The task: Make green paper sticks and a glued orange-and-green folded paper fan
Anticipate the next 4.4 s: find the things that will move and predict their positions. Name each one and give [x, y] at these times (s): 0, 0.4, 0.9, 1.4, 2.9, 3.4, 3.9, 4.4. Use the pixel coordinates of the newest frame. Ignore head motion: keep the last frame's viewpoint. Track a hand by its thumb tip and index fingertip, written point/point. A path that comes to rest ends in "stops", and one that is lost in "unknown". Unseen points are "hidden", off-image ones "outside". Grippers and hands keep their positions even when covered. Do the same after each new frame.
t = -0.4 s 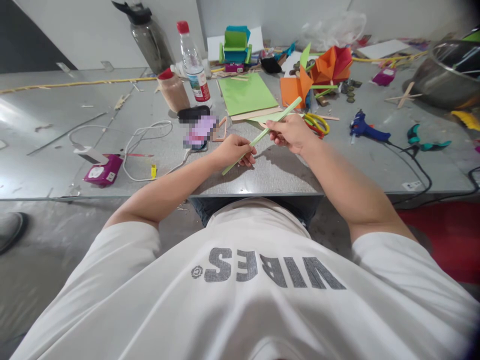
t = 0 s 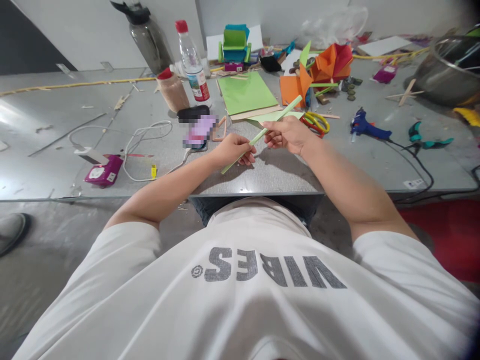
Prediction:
light green folded paper stick: [262, 134] [262, 133] [255, 139] [250, 143] [253, 144] [256, 140] [257, 138] [258, 136]
right hand: [260, 128]/[266, 130] [254, 130]/[264, 129] [256, 127]/[262, 130] [255, 127]/[262, 131] [249, 141]/[257, 140] [244, 137]/[257, 138] [244, 134]/[258, 137] [245, 132]/[258, 135]

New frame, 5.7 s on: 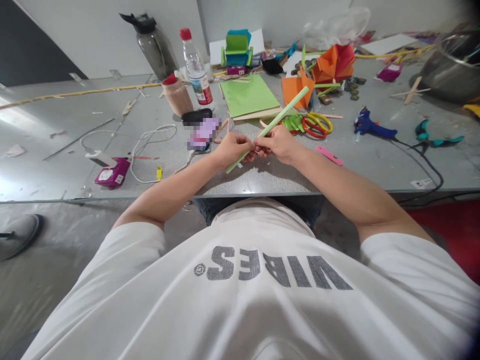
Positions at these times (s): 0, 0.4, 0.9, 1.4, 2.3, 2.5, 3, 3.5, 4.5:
light green folded paper stick: [266, 130] [265, 126] [266, 128] [267, 128] [288, 112] [288, 113] [273, 124] [255, 145] [241, 128]
blue hot glue gun: [373, 127] [373, 127] [373, 127] [373, 127] [373, 127] [373, 127] [373, 127] [373, 127] [392, 92]
left hand: [257, 146]/[254, 149] [258, 143]/[253, 144] [256, 144]/[253, 148] [257, 143]/[255, 149] [256, 141]/[256, 136] [254, 136]/[252, 141] [262, 142]/[260, 148] [259, 133]/[255, 136] [242, 112]/[241, 120]
right hand: [250, 142]/[258, 142] [260, 124]/[270, 126] [256, 127]/[264, 132] [267, 105]/[275, 117] [306, 92]/[308, 96] [304, 92]/[307, 97] [259, 114]/[274, 129] [243, 145]/[264, 151] [380, 102]/[376, 104]

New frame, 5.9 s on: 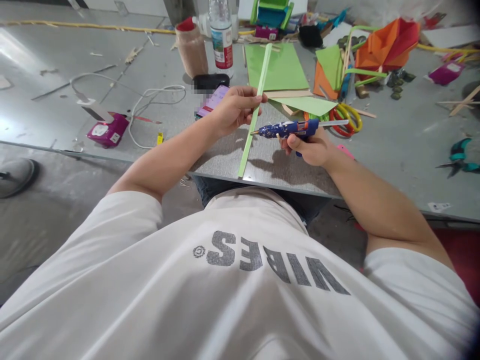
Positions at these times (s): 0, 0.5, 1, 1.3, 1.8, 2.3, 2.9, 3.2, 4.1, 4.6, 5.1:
blue hot glue gun: [290, 130] [290, 132] [291, 137] [289, 139] [287, 145] [285, 150] [284, 156] [283, 158] [286, 150] [290, 142] [352, 127]
left hand: [263, 98]/[263, 99] [264, 100]/[263, 100] [264, 98]/[265, 101] [264, 96]/[262, 100] [262, 96]/[262, 99] [262, 94]/[262, 99] [259, 95]/[262, 98] [259, 94]/[261, 97] [259, 91]/[259, 95] stops
right hand: [286, 141]/[283, 144] [285, 145]/[284, 147] [284, 152]/[278, 148] [281, 155]/[278, 152] [281, 162]/[277, 156] [278, 170]/[290, 162] [277, 176]/[288, 167] [275, 174]/[288, 170] [281, 169]/[283, 164] [284, 158]/[280, 155] unknown

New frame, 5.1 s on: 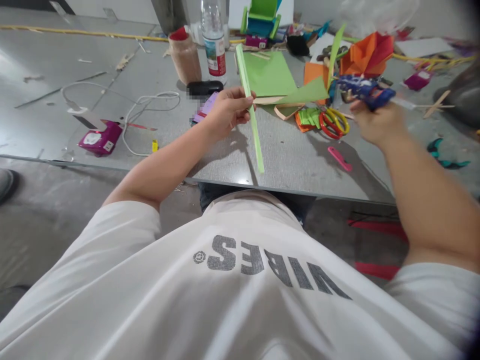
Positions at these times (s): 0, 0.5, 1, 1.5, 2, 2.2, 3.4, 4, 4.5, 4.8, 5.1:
light green folded paper stick: [251, 108] [252, 104] [234, 88] [236, 91] [239, 91] [239, 89] [259, 94] [271, 100] [276, 105] [277, 101] [277, 99]
blue hot glue gun: [340, 132] [371, 123] [381, 127] stops
left hand: [254, 97]/[252, 99] [253, 97]/[246, 94] [231, 80]/[224, 82] [236, 79]/[225, 85] [244, 76]/[231, 83] [245, 73]/[236, 84] [268, 116]/[260, 128] [271, 135]/[260, 133] [267, 137]/[262, 136] stops

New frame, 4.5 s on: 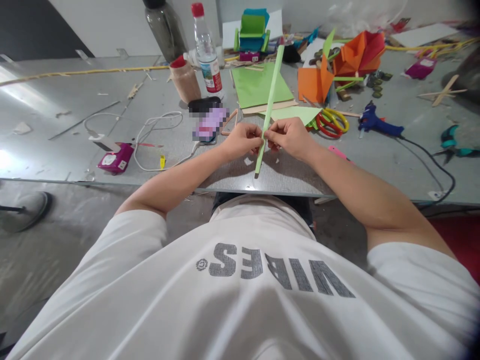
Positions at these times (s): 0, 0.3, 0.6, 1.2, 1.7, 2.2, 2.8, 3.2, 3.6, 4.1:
light green folded paper stick: [269, 112] [269, 109] [269, 107] [271, 109] [267, 104] [281, 114] [288, 110] [296, 107] [306, 104] [314, 101]
left hand: [265, 143]/[259, 142] [266, 142]/[258, 141] [264, 143]/[258, 141] [267, 134]/[258, 141] [263, 132]/[255, 139] [266, 136]/[262, 142] [272, 134]/[261, 143] [272, 132]/[258, 141] [273, 131]/[256, 140] [267, 129]/[255, 138]
right hand: [255, 130]/[268, 138] [255, 131]/[267, 137] [255, 131]/[266, 138] [254, 132]/[266, 139] [258, 129]/[270, 136] [259, 126]/[271, 132] [263, 122]/[275, 130] [264, 120]/[275, 129] [268, 117]/[280, 123] [276, 111]/[283, 120]

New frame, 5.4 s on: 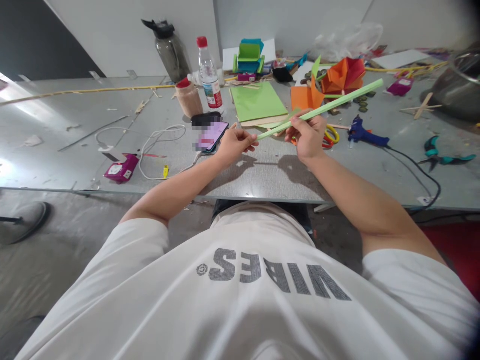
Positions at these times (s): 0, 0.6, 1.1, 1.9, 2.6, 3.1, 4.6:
light green folded paper stick: [317, 112] [322, 109] [322, 109] [298, 112] [293, 118] [285, 129] [273, 159]
loose light green paper sheet: [276, 125] [276, 125] [276, 125] [276, 125] [276, 125] [276, 125] [284, 111]
left hand: [257, 134]/[252, 143] [253, 137]/[253, 140] [249, 137]/[252, 135] [263, 149]/[258, 154] [258, 154]/[255, 155] [260, 158]/[255, 160] [269, 171]/[270, 159]
right hand: [290, 112]/[291, 123] [297, 107]/[298, 120] [302, 104]/[301, 117] [261, 139]/[270, 142] [278, 114]/[284, 128] [285, 109]/[293, 123] [292, 111]/[300, 99]

